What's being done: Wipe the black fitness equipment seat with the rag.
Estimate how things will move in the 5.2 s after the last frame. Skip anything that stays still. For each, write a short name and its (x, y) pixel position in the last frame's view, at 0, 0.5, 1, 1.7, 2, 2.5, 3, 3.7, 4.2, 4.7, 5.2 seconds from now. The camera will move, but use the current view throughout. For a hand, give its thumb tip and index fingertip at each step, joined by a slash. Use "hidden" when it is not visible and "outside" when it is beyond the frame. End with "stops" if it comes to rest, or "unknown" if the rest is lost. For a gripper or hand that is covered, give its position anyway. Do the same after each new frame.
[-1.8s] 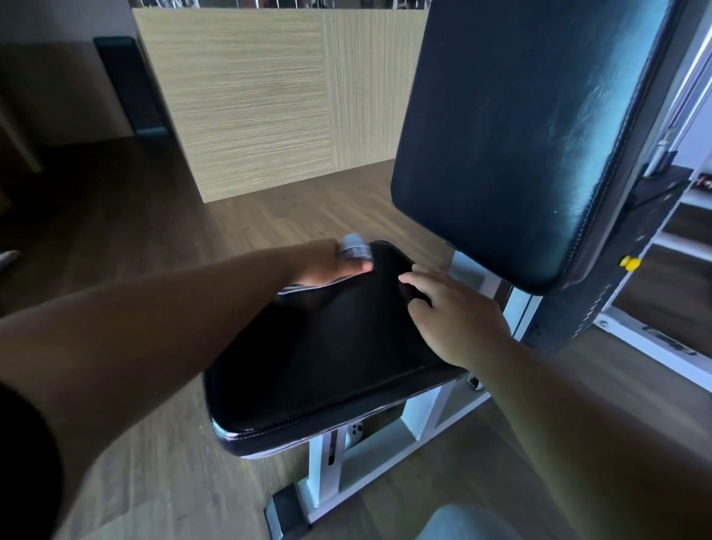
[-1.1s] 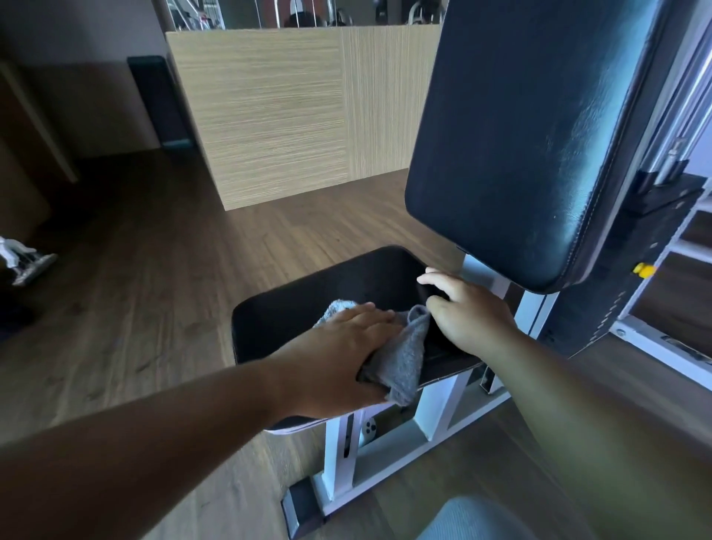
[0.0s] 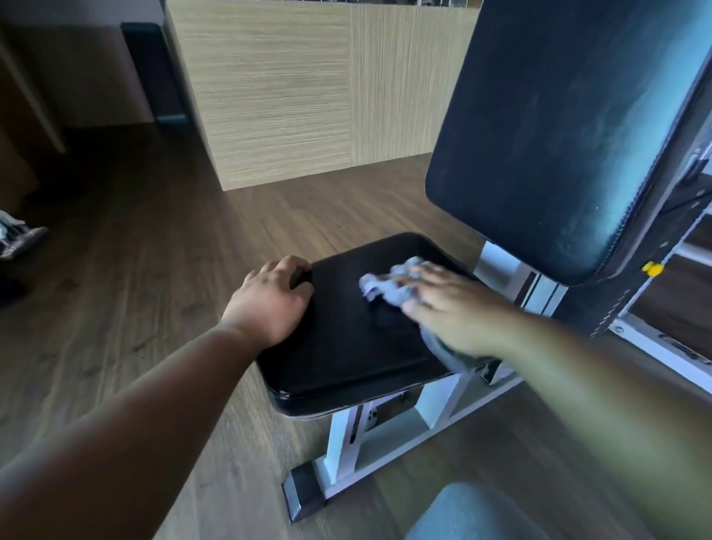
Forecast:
gray rag: (406, 295) (405, 304) (393, 307) (327, 307) (422, 274) (316, 299) (389, 343) (320, 317) (420, 274) (279, 359) (365, 292)
left hand: (304, 284)/(309, 267) (306, 285)/(309, 266) (307, 284)/(310, 265) (295, 255)/(294, 252) (288, 247)/(293, 248) (237, 239)/(272, 248) (283, 257)/(295, 277) (253, 239)/(288, 266) (259, 259)/(289, 284) (261, 273)/(262, 281) (414, 297)/(396, 252)
right hand: (401, 296)/(388, 266) (416, 304)/(400, 269) (401, 313)/(383, 273) (347, 317)/(327, 284) (427, 267)/(414, 249) (312, 288)/(308, 270) (395, 324)/(371, 322) (322, 341)/(324, 315) (426, 245)/(421, 247) (290, 307)/(271, 300) (449, 275)/(430, 261)

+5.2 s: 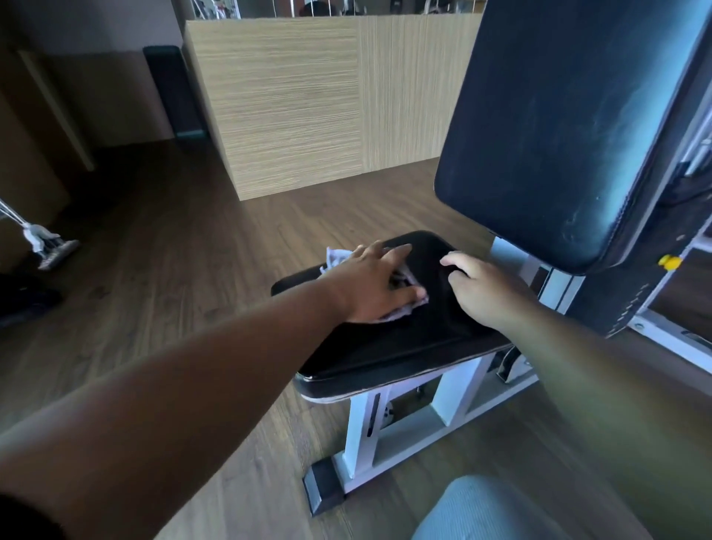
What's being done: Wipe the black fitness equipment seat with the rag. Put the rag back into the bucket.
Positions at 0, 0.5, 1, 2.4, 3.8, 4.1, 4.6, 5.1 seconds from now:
gray rag: (378, 286) (333, 296) (366, 331) hidden hidden hidden hidden hidden
left hand: (424, 288)/(407, 249) (351, 308)/(334, 268) (376, 381)/(414, 345) unknown
right hand: (458, 269)/(440, 256) (458, 274)/(440, 262) (457, 287)/(445, 265) unknown

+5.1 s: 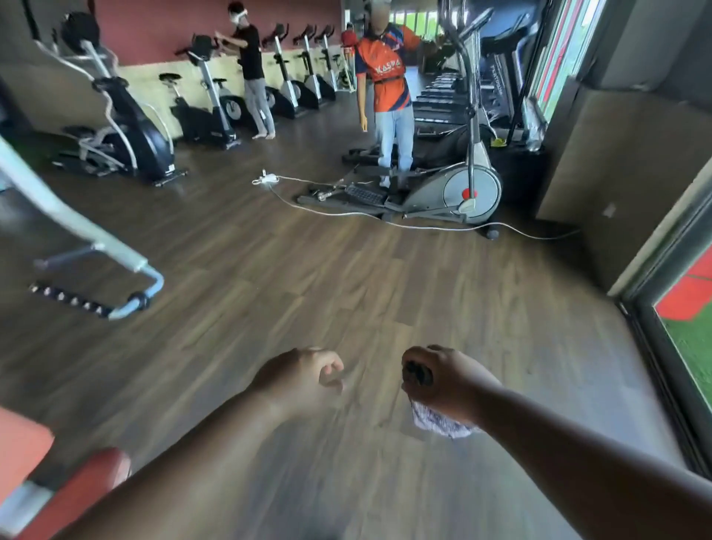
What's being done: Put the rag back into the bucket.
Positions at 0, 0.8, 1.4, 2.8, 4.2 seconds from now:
gray rag: (434, 406) (359, 211) (266, 173) (84, 141) outside
left hand: (347, 374)/(340, 362) (314, 210)/(307, 211) (227, 175)/(224, 178) (44, 142)/(42, 145) outside
right hand: (402, 376)/(404, 360) (343, 204)/(340, 201) (252, 169)/(250, 167) (71, 137)/(68, 138) outside

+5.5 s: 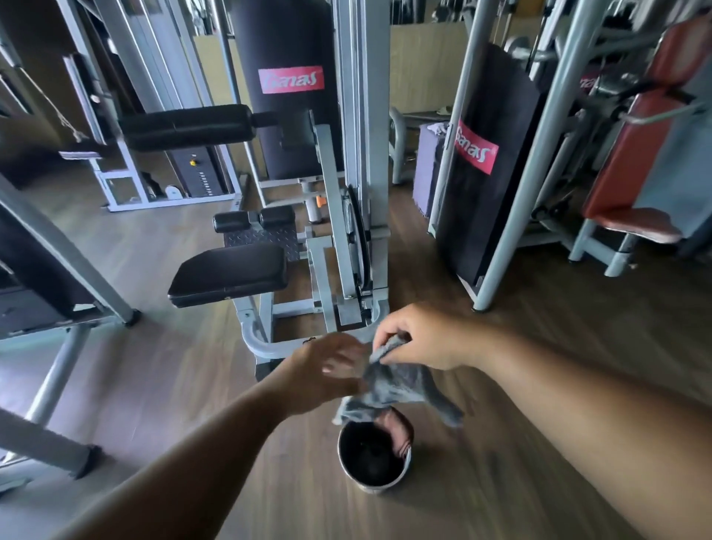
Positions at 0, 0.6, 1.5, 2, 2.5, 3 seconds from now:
gray rag: (395, 384) (366, 407) (421, 434) (386, 443) (379, 478) (379, 469)
left hand: (363, 391)/(361, 359) (388, 348)/(385, 354) (371, 416)/(381, 415) (356, 433)/(359, 432) (355, 473)/(357, 473) (357, 470)/(359, 468)
right hand: (380, 360)/(375, 351) (409, 416)/(418, 409) (454, 416)/(456, 414) (412, 434)/(412, 434) (402, 476)/(401, 476) (403, 474)/(401, 473)

